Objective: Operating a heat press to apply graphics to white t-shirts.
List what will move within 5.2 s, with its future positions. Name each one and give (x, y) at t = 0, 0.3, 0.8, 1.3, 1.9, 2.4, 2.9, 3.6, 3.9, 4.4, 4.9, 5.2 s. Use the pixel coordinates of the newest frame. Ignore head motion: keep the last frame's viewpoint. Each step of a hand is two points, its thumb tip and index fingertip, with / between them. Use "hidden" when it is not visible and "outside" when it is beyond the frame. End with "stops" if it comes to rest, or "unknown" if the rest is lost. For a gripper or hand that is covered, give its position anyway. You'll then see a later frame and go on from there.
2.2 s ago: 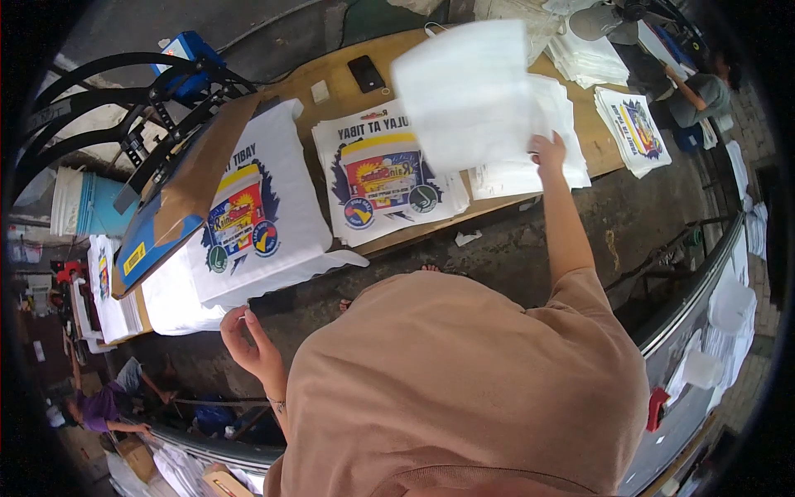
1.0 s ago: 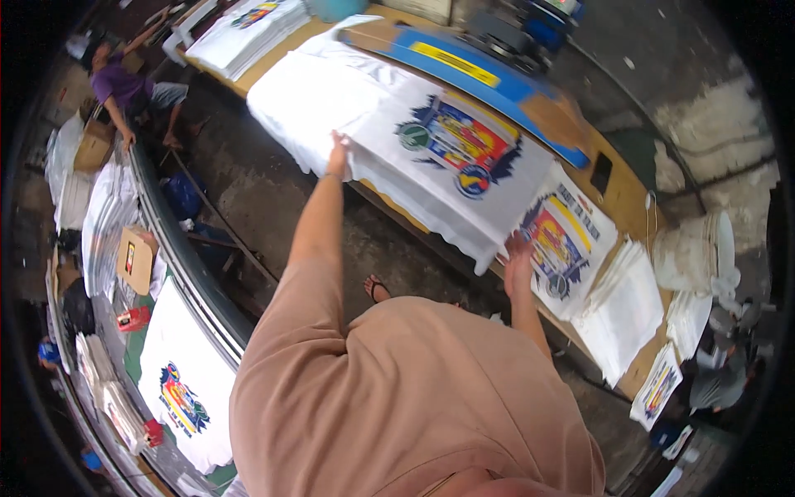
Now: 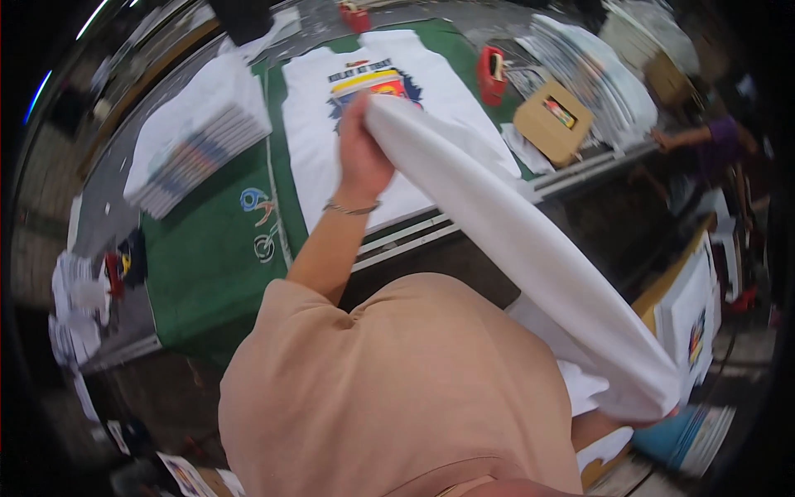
white shirt with colorful print: (528, 248) (457, 116) (367, 60) (350, 32) (385, 116) (400, 146) (365, 165) (365, 165) (365, 165) (365, 165) (365, 165) hidden
plain white sleeveless shirt: (590, 386) (590, 386) (590, 386) (590, 386) (590, 386) (590, 386) (590, 386) (560, 384) (546, 384) (570, 393) (558, 419) (478, 447)
left hand: (356, 99)/(381, 99) (199, 89)/(223, 82) (210, 27)/(217, 30) (203, 60)/(210, 64) (301, 186)/(294, 187) (315, 238)/(306, 226) (339, 184)/(331, 170) (607, 297)/(609, 295) (631, 348)/(630, 347) (625, 379)/(624, 378) (632, 406)/(630, 405) (584, 433)/(584, 431)
right hand: (662, 389)/(659, 366) (695, 143)/(685, 133) outside outside (500, 120)/(502, 119) (516, 172)/(514, 161) (558, 239)/(564, 231) (517, 461)/(514, 466) (503, 461)/(501, 464) (539, 453)/(535, 456) (451, 467)/(457, 469) (338, 480)/(343, 483)

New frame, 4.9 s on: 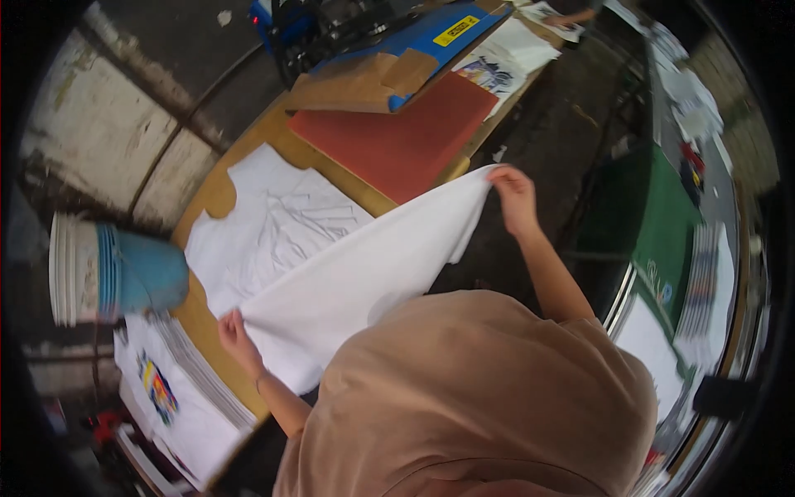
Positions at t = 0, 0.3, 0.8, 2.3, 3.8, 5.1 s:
plain white sleeveless shirt: (366, 273) (485, 201) (460, 136) (437, 135) (440, 144) (421, 142)
left hand: (236, 314)/(237, 314) (324, 269)/(323, 270) (326, 214)/(325, 216) (306, 190)/(302, 181) (369, 233)/(370, 229) (462, 177)/(463, 179)
right hand: (492, 178)/(488, 178) (561, 124)/(558, 123) (520, 56)/(513, 57) (447, 56)/(437, 53) (474, 103)/(470, 113) (474, 83)/(466, 81)

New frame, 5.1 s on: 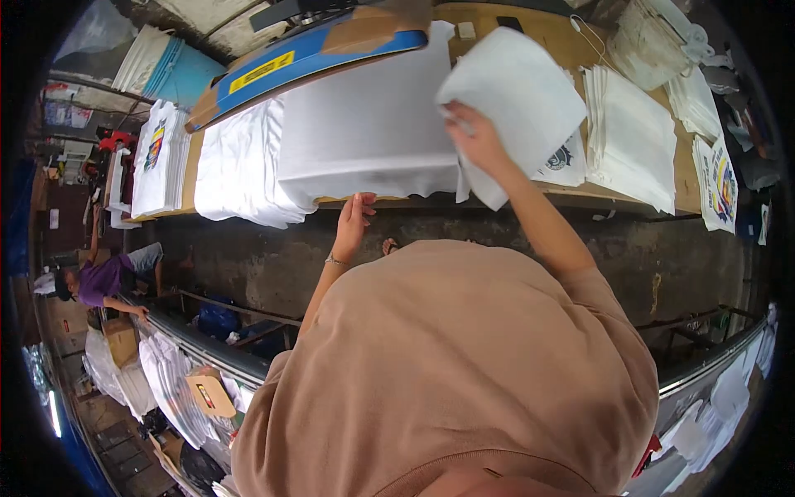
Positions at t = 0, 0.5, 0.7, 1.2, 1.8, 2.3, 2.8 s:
transfer paper with mirrored graphic: (512, 109) (370, 127) (364, 129) (380, 116) (380, 108) stops
left hand: (356, 194)/(372, 197) (279, 162)/(291, 158) (301, 143)/(302, 130) (326, 133)/(318, 111) (333, 112)/(323, 90) (330, 109)/(321, 88) (292, 112)/(297, 115)
right hand: (452, 124)/(452, 115) (313, 162)/(312, 150) (356, 134)/(357, 114) (425, 119)/(431, 94) unknown

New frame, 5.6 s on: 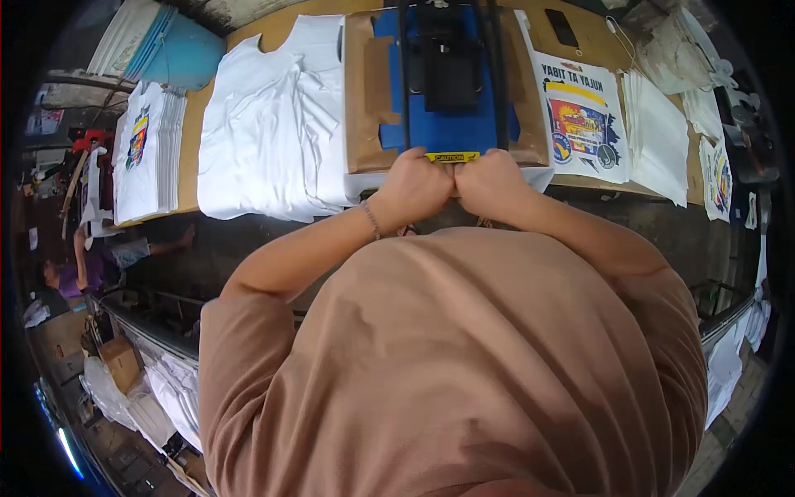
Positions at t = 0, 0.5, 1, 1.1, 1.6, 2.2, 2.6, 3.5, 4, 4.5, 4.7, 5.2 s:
blue heat press lid with black lever: (445, 97) (450, 79) (447, 73) stops
plain white sleeveless shirt: (276, 124) (276, 124) (270, 148) (269, 146) (266, 159) (256, 168) (221, 183) (115, 128) (120, 225) (207, 173) (240, 167) (273, 154)
left hand: (438, 192)/(431, 188) (397, 202)/(399, 186) (267, 179)/(268, 187) (268, 170)/(268, 179) (177, 197)/(182, 198) (187, 205)/(195, 202) (150, 188)/(156, 182) (69, 181)/(62, 171) (72, 232)/(65, 226) (116, 179)/(114, 166) (146, 162)/(149, 150) (173, 147)/(174, 133)
right hand: (463, 195)/(468, 192) (465, 196)/(466, 173) (376, 145)/(374, 143) (336, 150)/(336, 152) (320, 158)/(325, 156) (299, 147)/(308, 146) (304, 98)/(309, 82) outside (197, 203)/(171, 132) (322, 79)/(324, 55) (343, 69)/(344, 58) (314, 137)/(315, 126)

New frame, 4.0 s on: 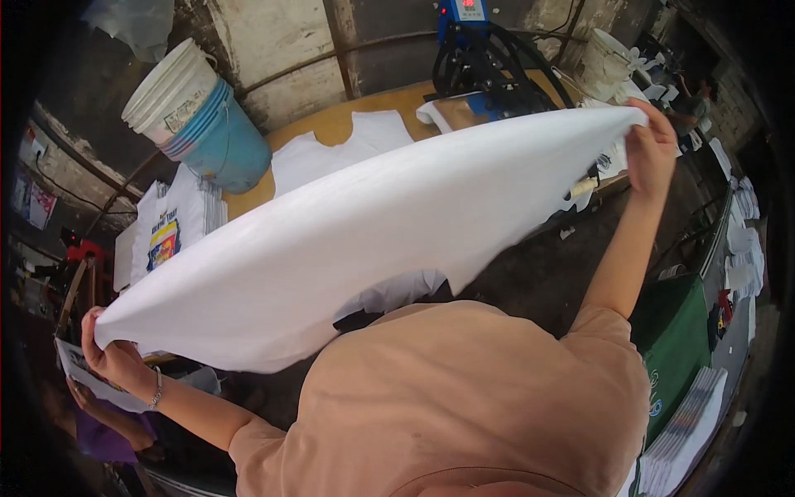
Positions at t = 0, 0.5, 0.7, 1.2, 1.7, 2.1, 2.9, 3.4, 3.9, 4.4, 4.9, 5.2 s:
plain white sleeveless shirt: (366, 236) (387, 226) (373, 243) (385, 238) stops
left hand: (104, 324)/(93, 310) (183, 261)/(181, 240) (219, 252)/(225, 236) (289, 218)/(287, 202) (538, 301)/(530, 338) (673, 243)/(672, 241) (576, 197)/(562, 196) (577, 196)/(565, 193) (573, 190)/(565, 191) stops
right hand: (634, 124)/(630, 97) (534, 122)/(526, 109) (481, 134)/(475, 127) (436, 206)/(430, 199) (511, 295)/(509, 293) (625, 291)/(623, 290) (662, 324)/(673, 322) stops

